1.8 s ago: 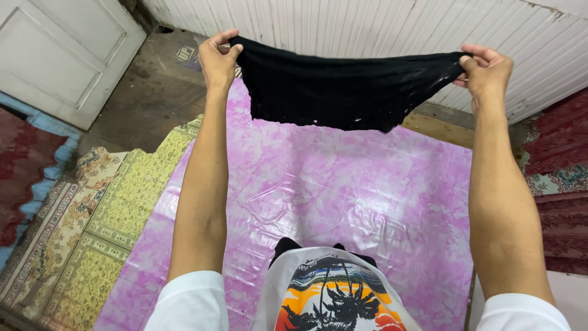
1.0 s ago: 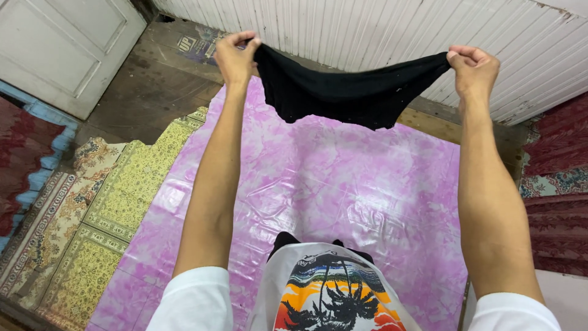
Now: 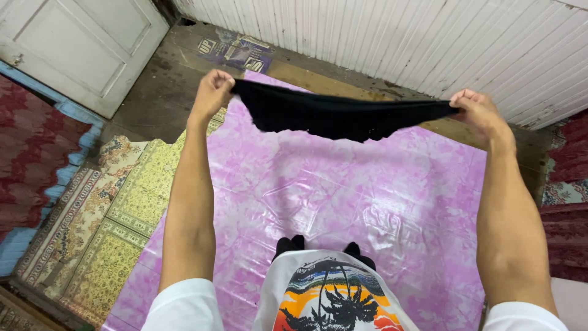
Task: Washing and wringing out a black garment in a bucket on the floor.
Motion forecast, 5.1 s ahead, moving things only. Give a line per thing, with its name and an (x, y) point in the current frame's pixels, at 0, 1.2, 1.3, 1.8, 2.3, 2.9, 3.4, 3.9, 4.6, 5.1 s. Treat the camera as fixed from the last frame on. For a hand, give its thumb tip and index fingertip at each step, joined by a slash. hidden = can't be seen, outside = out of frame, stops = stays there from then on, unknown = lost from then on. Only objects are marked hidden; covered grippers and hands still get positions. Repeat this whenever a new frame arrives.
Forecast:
black cloth: (333, 114) (315, 147) (316, 144) (311, 150) (299, 154) (301, 155) (306, 149) (292, 145) (261, 121) (256, 136)
left hand: (231, 79)/(229, 80) (245, 102)/(242, 101) (259, 107)/(255, 105) (301, 120)/(298, 120) (312, 143)/(307, 123) (300, 130)/(305, 124) (302, 124)/(305, 120) (291, 111)/(295, 110) (231, 91)/(234, 89) (203, 99)/(205, 96)
right hand: (454, 101)/(454, 102) (392, 107)/(388, 108) (378, 111)/(374, 111) (336, 122)/(335, 116) (327, 113)/(317, 107) (312, 128)/(316, 126) (316, 131)/(315, 130) (314, 148)/(310, 139) (320, 144)/(316, 133) (305, 136)/(304, 132)

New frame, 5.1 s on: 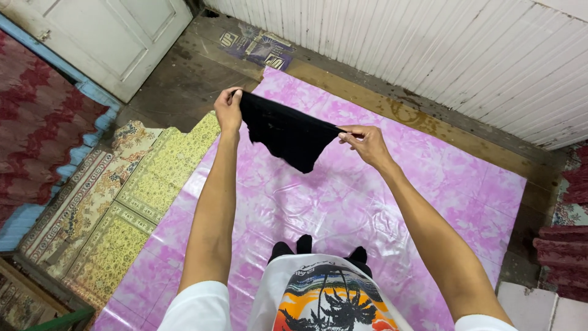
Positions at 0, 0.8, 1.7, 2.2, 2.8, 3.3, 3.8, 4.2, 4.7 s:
black cloth: (288, 131) (327, 120) (365, 136) (351, 157) (358, 127) (366, 110) (366, 115) (356, 120) (378, 141)
left hand: (239, 90)/(241, 88) (277, 101)/(278, 100) (318, 117)/(316, 122) (323, 140)/(320, 145) (309, 111)/(323, 96) (315, 88)/(326, 89) (312, 90)/(319, 89) (314, 113)/(316, 109) (339, 126)/(342, 122)
right hand: (340, 135)/(339, 132) (383, 115)/(390, 117) (420, 129)/(416, 130) (380, 143)/(381, 149) (405, 106)/(398, 99) (422, 88)/(424, 98) (429, 88)/(411, 85) (404, 113)/(405, 100) (422, 140)/(418, 138)

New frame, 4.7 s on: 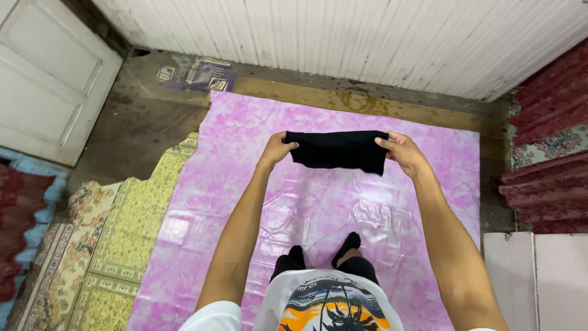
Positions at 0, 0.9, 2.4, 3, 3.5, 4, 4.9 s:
black cloth: (336, 151) (456, 130) (584, 52) (529, 94) (463, 128) (464, 129) (467, 119)
left hand: (296, 145)/(298, 140) (458, 106)/(449, 92) (553, 54)/(547, 54) (510, 90)/(504, 88) (451, 118)/(448, 111) (457, 133)/(458, 126) (462, 125)/(461, 116)
right hand: (376, 141)/(372, 139) (488, 157)/(473, 148) outside (553, 90)/(553, 91) (479, 125)/(489, 122) (467, 132)/(471, 125) (465, 123)/(471, 117)

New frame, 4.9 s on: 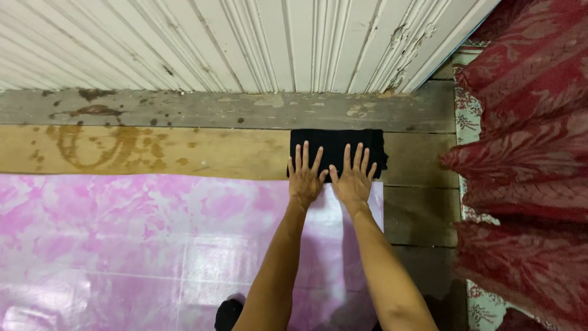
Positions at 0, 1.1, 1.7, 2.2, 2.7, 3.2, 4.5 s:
black cloth: (336, 154) (343, 143) (338, 176) (354, 120) (357, 108) (365, 177) (369, 108)
left hand: (328, 170)/(320, 146) (329, 152)/(333, 139) (329, 189)/(327, 169) (341, 140)/(348, 118) (343, 122)/(350, 112) (349, 193)/(354, 180) (356, 122)/(360, 111)
right hand: (332, 166)/(349, 145) (352, 155)/(355, 143) (342, 196)/(347, 174) (354, 134)/(364, 114) (365, 121)/(364, 104) (369, 190)/(377, 177) (371, 123)/(376, 105)

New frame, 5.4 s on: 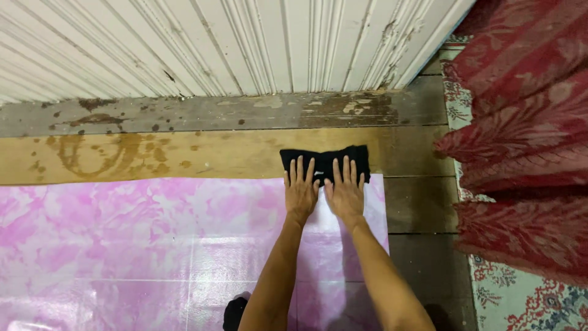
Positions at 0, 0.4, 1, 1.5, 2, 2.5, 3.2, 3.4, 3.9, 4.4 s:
black cloth: (324, 165) (326, 125) (326, 109) (323, 172) (319, 141) (320, 103) (350, 113) (355, 131) (369, 170) (366, 127)
left hand: (319, 181)/(312, 159) (320, 141)/(315, 119) (318, 121)/(317, 106) (315, 189)/(310, 176) (312, 156)/(309, 135) (315, 119)/(312, 99) (347, 128)/(346, 118) (348, 144)/(349, 137) (364, 194)/(362, 170) (359, 146)/(359, 124)
right hand: (326, 181)/(336, 160) (327, 135)/(337, 116) (329, 121)/(334, 103) (326, 187)/(332, 171) (321, 151)/(325, 130) (323, 114)/(326, 95) (363, 119)/(360, 110) (366, 135)/(366, 129) (373, 181)/(385, 164) (367, 135)/(379, 115)

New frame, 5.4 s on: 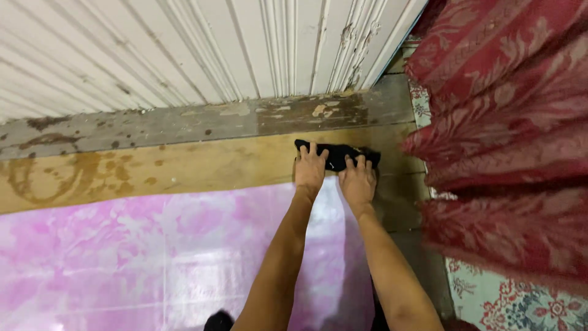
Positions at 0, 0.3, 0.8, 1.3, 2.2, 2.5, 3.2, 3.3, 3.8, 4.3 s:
black cloth: (337, 156) (318, 186) (320, 156) (323, 108) (290, 175) (291, 164) (294, 107) (295, 108) (311, 142) (294, 175)
left hand: (320, 161)/(322, 156) (304, 196)/(304, 191) (314, 174)/(310, 152) (317, 123)/(316, 102) (281, 189)/(277, 180) (286, 181)/(280, 163) (286, 125)/(286, 103) (285, 127)/(289, 106) (305, 159)/(304, 149) (291, 195)/(285, 175)
right hand: (344, 171)/(348, 156) (326, 199)/(330, 183) (320, 165)/(335, 145) (323, 114)/(335, 93) (293, 187)/(301, 172) (295, 179)/(304, 157) (296, 116)/(303, 97) (297, 117)/(303, 98) (317, 157)/(320, 140) (298, 191)/(306, 169)

